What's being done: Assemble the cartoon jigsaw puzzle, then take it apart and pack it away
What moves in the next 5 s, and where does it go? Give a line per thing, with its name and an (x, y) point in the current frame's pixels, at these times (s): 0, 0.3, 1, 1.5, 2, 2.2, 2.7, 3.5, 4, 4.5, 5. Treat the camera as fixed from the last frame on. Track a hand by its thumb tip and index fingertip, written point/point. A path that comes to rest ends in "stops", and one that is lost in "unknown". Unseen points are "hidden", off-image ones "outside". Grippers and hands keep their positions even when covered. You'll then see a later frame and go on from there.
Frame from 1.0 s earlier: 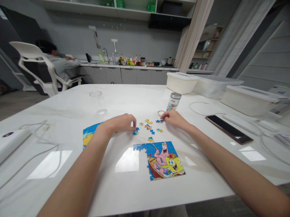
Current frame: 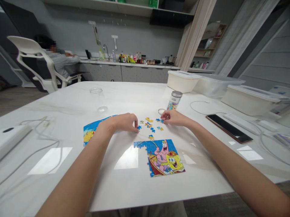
blue jigsaw piece with orange patch: (162, 121) (163, 122) (148, 130) (149, 135) (144, 144) (147, 157) (146, 157) (146, 154) (146, 155) (146, 159) (146, 158)
left hand: (137, 132)/(136, 129) (137, 132)/(136, 129) (146, 136)/(144, 138) (147, 137)/(144, 138) (143, 146)/(142, 146) (144, 156)/(142, 156) (143, 156)/(141, 155) (145, 154)/(145, 152) (145, 156)/(143, 153) (147, 160)/(144, 155) (147, 159)/(141, 153)
right hand: (164, 123)/(161, 120) (163, 124)/(163, 123) (149, 133)/(148, 135) (150, 137)/(149, 136) (148, 136)/(150, 138) (152, 143)/(154, 145) (156, 155)/(157, 155) stops

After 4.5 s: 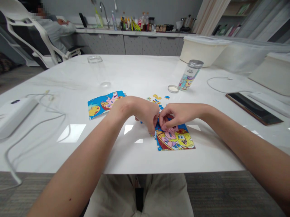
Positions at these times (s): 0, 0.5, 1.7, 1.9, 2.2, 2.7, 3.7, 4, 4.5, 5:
left hand: (153, 136)/(150, 130) (154, 134)/(147, 129) (150, 136)/(148, 130) (149, 145)/(154, 137) (151, 137)/(153, 134) (152, 134)/(155, 134) (152, 135)/(157, 134) (150, 134)/(155, 131) (149, 134)/(152, 123) (149, 135)/(151, 126)
right hand: (164, 131)/(164, 132) (164, 130)/(164, 131) (163, 130)/(163, 132) (163, 131)/(162, 131) (162, 131)/(163, 131) (163, 131)/(163, 132) (161, 123)/(162, 123) (161, 99)/(160, 101) (164, 96)/(162, 98) (164, 96)/(162, 98)

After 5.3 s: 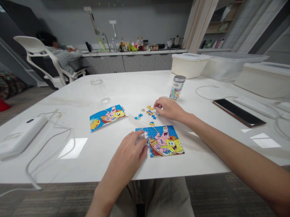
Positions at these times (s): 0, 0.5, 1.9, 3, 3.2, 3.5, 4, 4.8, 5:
left hand: (144, 145)/(148, 142) (158, 150)/(160, 138) (160, 152)/(165, 140) (140, 137)/(130, 129) (137, 136)/(133, 127) (136, 132)/(134, 128) (136, 130)/(136, 129) (147, 143)/(155, 139) (147, 142)/(155, 138)
right hand: (156, 108)/(155, 110) (156, 108)/(154, 109) (155, 111)/(153, 112) (153, 134)/(157, 127) (153, 135)/(157, 127) (153, 134)/(157, 126) (151, 131)/(153, 125) (151, 117)/(149, 117) (151, 120)/(147, 118)

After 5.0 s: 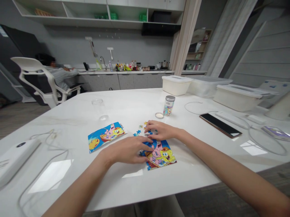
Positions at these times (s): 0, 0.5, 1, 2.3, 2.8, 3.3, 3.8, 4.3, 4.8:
left hand: (147, 159)/(154, 154) (148, 162)/(153, 157) (151, 154)/(159, 148) (142, 138)/(142, 131) (136, 135)/(137, 136) (137, 136)/(139, 135) (138, 135)/(139, 133) (129, 129)/(131, 130) (136, 129)/(137, 130)
right hand: (149, 136)/(146, 134) (151, 128)/(149, 128) (153, 124)/(148, 125) (156, 122)/(150, 123) (154, 127)/(153, 127) (154, 129)/(154, 129) (152, 126)/(149, 128) stops

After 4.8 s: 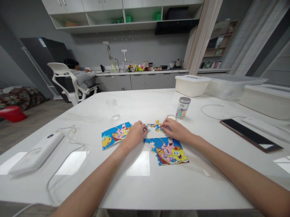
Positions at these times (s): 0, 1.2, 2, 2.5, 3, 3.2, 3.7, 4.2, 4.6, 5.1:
blue jigsaw piece: (146, 131) (146, 146) stops
left hand: (146, 131)/(147, 131) (145, 145)/(147, 141) (140, 138)/(141, 139) (145, 162)/(149, 153) (146, 164)/(149, 152) (146, 164)/(148, 151) (145, 162)/(147, 151) (144, 147)/(145, 148) (143, 146)/(143, 146) (141, 145)/(144, 148)
right hand: (163, 128)/(160, 129) (163, 130)/(160, 130) (158, 137)/(153, 139) (155, 144)/(148, 145) (157, 145)/(149, 147) stops

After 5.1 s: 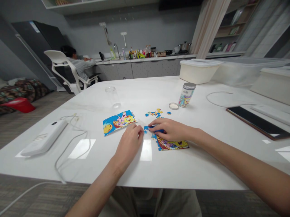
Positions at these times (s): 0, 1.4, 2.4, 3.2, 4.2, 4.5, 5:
left hand: (141, 132)/(144, 134) (144, 139)/(146, 139) (144, 140)/(146, 139) stops

